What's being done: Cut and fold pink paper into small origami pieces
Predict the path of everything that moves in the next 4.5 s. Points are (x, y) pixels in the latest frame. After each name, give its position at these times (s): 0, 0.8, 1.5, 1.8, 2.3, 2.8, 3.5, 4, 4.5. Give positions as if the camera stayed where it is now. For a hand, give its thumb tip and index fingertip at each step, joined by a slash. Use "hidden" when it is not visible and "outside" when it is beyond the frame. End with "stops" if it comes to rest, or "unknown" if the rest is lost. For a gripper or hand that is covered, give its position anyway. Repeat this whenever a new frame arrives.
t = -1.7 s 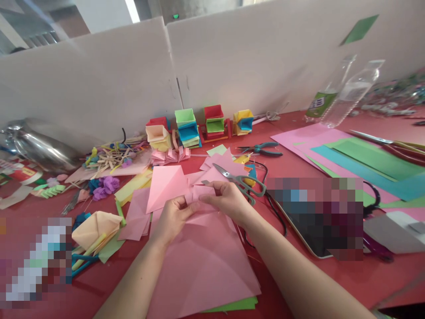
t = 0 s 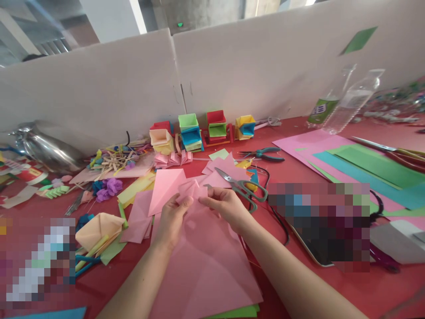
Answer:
small folded pink origami paper: (193, 192) (190, 190) (192, 199) (187, 197) (187, 196) (189, 197) (195, 199) (200, 200) (197, 199)
left hand: (191, 197)/(192, 190) (199, 203)/(201, 191) (194, 198)/(198, 197) (187, 192)/(193, 193) (188, 195)/(191, 199) (187, 196)/(190, 203) (196, 202)/(196, 204) (199, 204)/(202, 197) (195, 201)/(196, 198)
right hand: (199, 199)/(208, 205) (200, 201)/(196, 201) (199, 197)/(202, 198) (198, 203)/(204, 206) (201, 199)/(206, 204) (202, 198)/(209, 206) (199, 199)/(201, 200) (207, 189)/(212, 195) (202, 201)/(203, 202)

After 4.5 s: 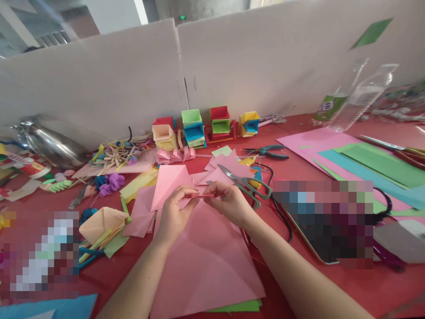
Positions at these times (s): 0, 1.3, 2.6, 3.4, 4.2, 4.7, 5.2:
small folded pink origami paper: (201, 195) (206, 234) (204, 238) (205, 240) (206, 240) (207, 243) (208, 244)
left hand: (199, 197)/(199, 194) (199, 250)/(206, 243) (201, 256)/(206, 260) (199, 253)/(198, 258) (202, 252)/(200, 256) (200, 252)/(197, 257) (199, 250)/(197, 255)
right hand: (206, 197)/(207, 198) (216, 240)/(211, 244) (217, 246)/(214, 250) (218, 248)/(215, 251) (218, 242)/(218, 250) stops

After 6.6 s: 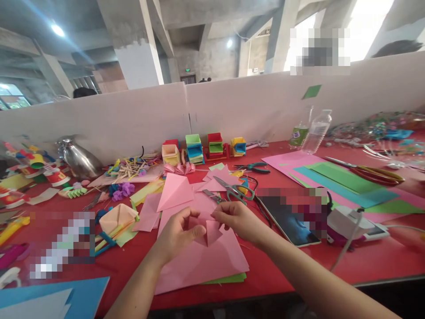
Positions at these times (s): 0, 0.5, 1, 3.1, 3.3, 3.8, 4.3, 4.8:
small folded pink origami paper: (207, 229) (206, 224) (213, 222) (204, 229) (202, 226) (206, 221) (210, 229) (212, 236)
left hand: (207, 230)/(202, 218) (204, 216)/(199, 211) (213, 211)/(214, 208) (203, 216)/(201, 227) (204, 218)/(204, 224) (207, 220)/(210, 218) (210, 225)/(210, 229) (209, 230)/(209, 235)
right hand: (212, 213)/(218, 223) (207, 223)/(215, 228) (217, 213)/(217, 219) (215, 227)/(202, 219) (215, 227)/(205, 215) (217, 221)/(211, 221) (218, 223)/(214, 229) (216, 223)/(212, 227)

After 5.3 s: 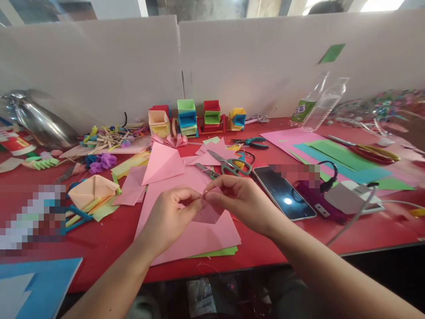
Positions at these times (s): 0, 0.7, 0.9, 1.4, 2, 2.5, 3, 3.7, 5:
small folded pink origami paper: (207, 207) (208, 197) (207, 194) (195, 183) (197, 207) (198, 206) (199, 205) (199, 204) (199, 189)
left hand: (206, 200)/(207, 206) (203, 194)/(202, 206) (202, 192)/(200, 202) (199, 187)/(196, 190) (196, 211)/(197, 206) (196, 211)/(190, 216) (193, 208)/(190, 213) (199, 211)/(188, 216) (197, 185)/(197, 179)
right hand: (208, 194)/(205, 196) (210, 189)/(207, 189) (209, 189)/(204, 182) (209, 186)/(205, 172) (208, 208)/(200, 209) (205, 210)/(211, 211) (206, 206)/(213, 213) (206, 209)/(211, 211) (203, 189)/(207, 199)

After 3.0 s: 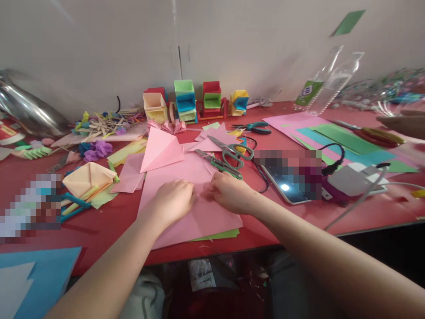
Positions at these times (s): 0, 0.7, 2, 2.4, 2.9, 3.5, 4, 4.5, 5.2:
small folded pink origami paper: (201, 191) (201, 190) (201, 174) (195, 176) (201, 186) (203, 182) (208, 186) (204, 163) (203, 161)
left hand: (195, 194)/(191, 199) (200, 197)/(190, 202) (199, 169)/(199, 164) (195, 170)/(191, 168) (202, 174)/(199, 179) (197, 176)/(195, 184) (201, 179)/(202, 185) (205, 176)/(201, 179) (199, 172)/(206, 178)
right hand: (208, 192)/(215, 199) (208, 195)/(213, 197) (206, 173)/(210, 183) (207, 170)/(206, 180) (207, 176)/(205, 185) (212, 183)/(209, 184) (212, 175)/(208, 163) (213, 173)/(210, 163) (217, 175)/(202, 167)

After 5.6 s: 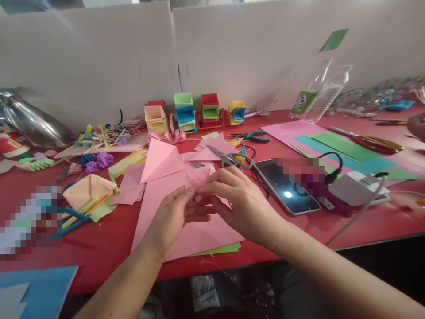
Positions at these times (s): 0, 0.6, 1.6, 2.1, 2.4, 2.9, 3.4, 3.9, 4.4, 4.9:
small folded pink origami paper: (198, 180) (201, 188) (201, 189) (197, 177) (201, 180) (201, 180) (200, 179) (185, 170) (190, 172) (175, 160)
gray-green handled scissors: (228, 159) (228, 159) (228, 159) (228, 159) (228, 159) (228, 159) (228, 159) (228, 159) (231, 160) (218, 188)
left hand: (198, 185)/(206, 192) (202, 190)/(211, 199) (214, 196)/(216, 199) (200, 186)/(202, 188) (203, 189)/(208, 193) (206, 194)/(201, 186) (200, 191)/(197, 183) (188, 178)/(186, 182) (188, 179)/(190, 183) (175, 169)/(172, 174)
right hand: (214, 193)/(198, 195) (209, 193)/(209, 197) (214, 193)/(210, 199) (208, 186)/(210, 187) (206, 193)/(209, 197) (208, 194)/(215, 197) (210, 191)/(218, 196) (226, 166)/(223, 165) (237, 166)/(237, 155) (214, 215)/(212, 180)

